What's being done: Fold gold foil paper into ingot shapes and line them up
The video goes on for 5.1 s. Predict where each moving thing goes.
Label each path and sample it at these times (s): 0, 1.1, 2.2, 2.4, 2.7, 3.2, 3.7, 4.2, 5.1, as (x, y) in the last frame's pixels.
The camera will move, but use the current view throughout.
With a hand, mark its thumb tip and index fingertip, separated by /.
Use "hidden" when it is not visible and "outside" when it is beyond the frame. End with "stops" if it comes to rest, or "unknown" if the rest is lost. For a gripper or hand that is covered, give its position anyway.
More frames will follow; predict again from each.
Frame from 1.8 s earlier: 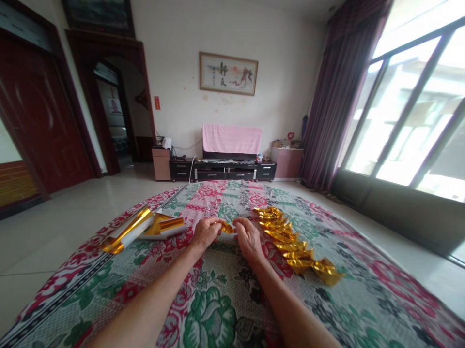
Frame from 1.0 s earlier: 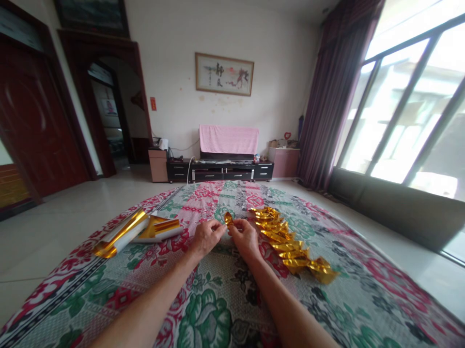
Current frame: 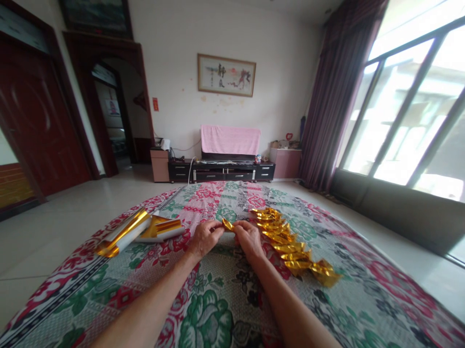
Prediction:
folded gold foil ingot: (227, 225) (224, 222) (224, 220) (225, 220) (224, 220) (225, 231) (244, 253) (293, 265) (300, 266)
left hand: (223, 228)/(228, 228) (222, 224)/(224, 228) (219, 225)/(216, 214) (217, 227)/(216, 218) (218, 228)/(219, 222) (216, 230)/(223, 218) (236, 252)/(241, 253) (286, 263)/(291, 266) (297, 275)/(302, 278)
right hand: (236, 227)/(232, 226) (236, 225)/(233, 222) (237, 228)/(232, 225) (238, 229)/(233, 225) (236, 228)/(231, 226) (239, 238)/(233, 237) (263, 262)/(255, 259) (320, 274)/(312, 270) (326, 279)/(316, 276)

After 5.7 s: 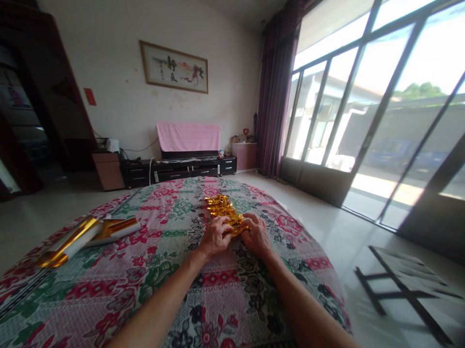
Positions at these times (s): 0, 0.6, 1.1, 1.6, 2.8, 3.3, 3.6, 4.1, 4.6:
gold foil sheet: hidden hidden hidden hidden hidden hidden hidden (134, 228) (165, 220)
curled white-backed gold foil sheet: (123, 227) (123, 227) hidden hidden (133, 225) (133, 224) (138, 225) (126, 231) (117, 231)
left hand: (229, 232)/(234, 231) (183, 225)/(188, 224) (140, 223)/(144, 215) (137, 223)/(135, 219) (145, 225)/(138, 232) (144, 221)/(135, 233) (140, 214)/(131, 227) (168, 219)/(160, 230) (147, 214)/(151, 212)
right hand: (248, 232)/(241, 228) (202, 223)/(195, 222) (171, 232)/(163, 232) (170, 231)/(162, 232) (170, 230)/(162, 232) (170, 230)/(162, 232) (171, 227)/(163, 226) (171, 216)/(167, 217) (179, 217)/(176, 216)

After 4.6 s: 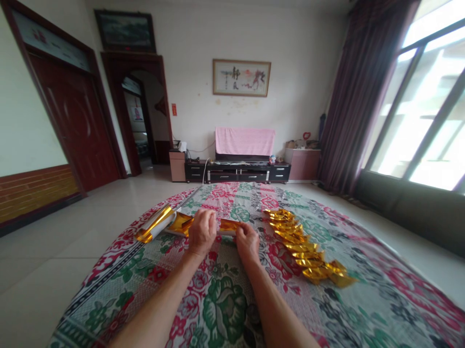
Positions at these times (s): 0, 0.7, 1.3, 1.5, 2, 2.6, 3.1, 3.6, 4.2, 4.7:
curled white-backed gold foil sheet: (189, 228) (199, 228) (184, 217) (186, 218) (185, 223) (184, 222) (183, 221) (175, 222) stops
left hand: (213, 217)/(215, 216) (192, 222)/(193, 223) (172, 213)/(173, 212) (174, 217)/(174, 213) (175, 219)/(178, 217) (168, 216)/(169, 212) (169, 217)/(170, 210) (200, 218)/(209, 211) (225, 229)/(228, 223) (220, 225)/(222, 219)

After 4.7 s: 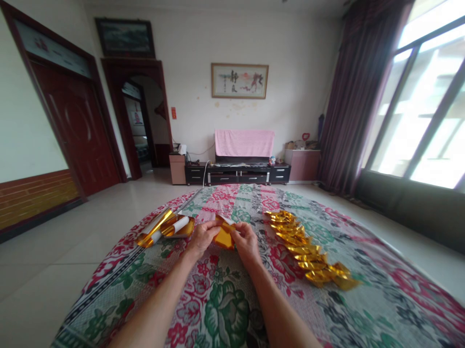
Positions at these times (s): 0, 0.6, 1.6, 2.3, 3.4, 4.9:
gold foil sheet: (225, 234) (225, 232) (225, 236) (226, 235) (239, 230) (235, 227)
left hand: (221, 228)/(223, 222) (221, 232)/(223, 223) (221, 229)/(225, 227) (223, 227)/(224, 224) (235, 221)/(235, 220) (235, 221)/(236, 220)
right hand: (232, 231)/(237, 226) (229, 235)/(229, 225) (233, 231)/(231, 228) (233, 228)/(232, 223) (251, 221)/(245, 221) (243, 224)/(241, 221)

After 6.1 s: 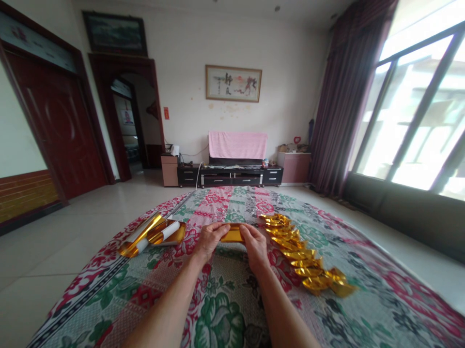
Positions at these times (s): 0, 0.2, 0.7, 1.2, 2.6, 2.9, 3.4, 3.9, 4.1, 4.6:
left hand: (230, 226)/(231, 227) (230, 226)/(231, 228) (230, 227)/(232, 228) (230, 226)/(232, 228) (231, 223)/(232, 223) (230, 224)/(231, 224) (232, 224)/(232, 228) (241, 232)/(238, 230) (242, 233)/(238, 229) (236, 236)/(235, 228)

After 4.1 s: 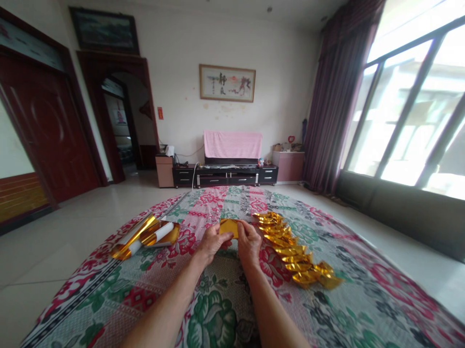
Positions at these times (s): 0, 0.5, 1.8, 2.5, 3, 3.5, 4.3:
left hand: (234, 232)/(231, 228) (229, 235)/(229, 227) (224, 227)/(218, 215) (222, 226)/(216, 214) (222, 228)/(218, 214) (223, 226)/(225, 225) (217, 221)/(218, 222)
right hand: (240, 224)/(237, 221) (240, 225)/(237, 221) (226, 230)/(229, 221) (227, 230)/(228, 223) (231, 226)/(225, 224) (234, 224)/(228, 224) (227, 228)/(223, 227)

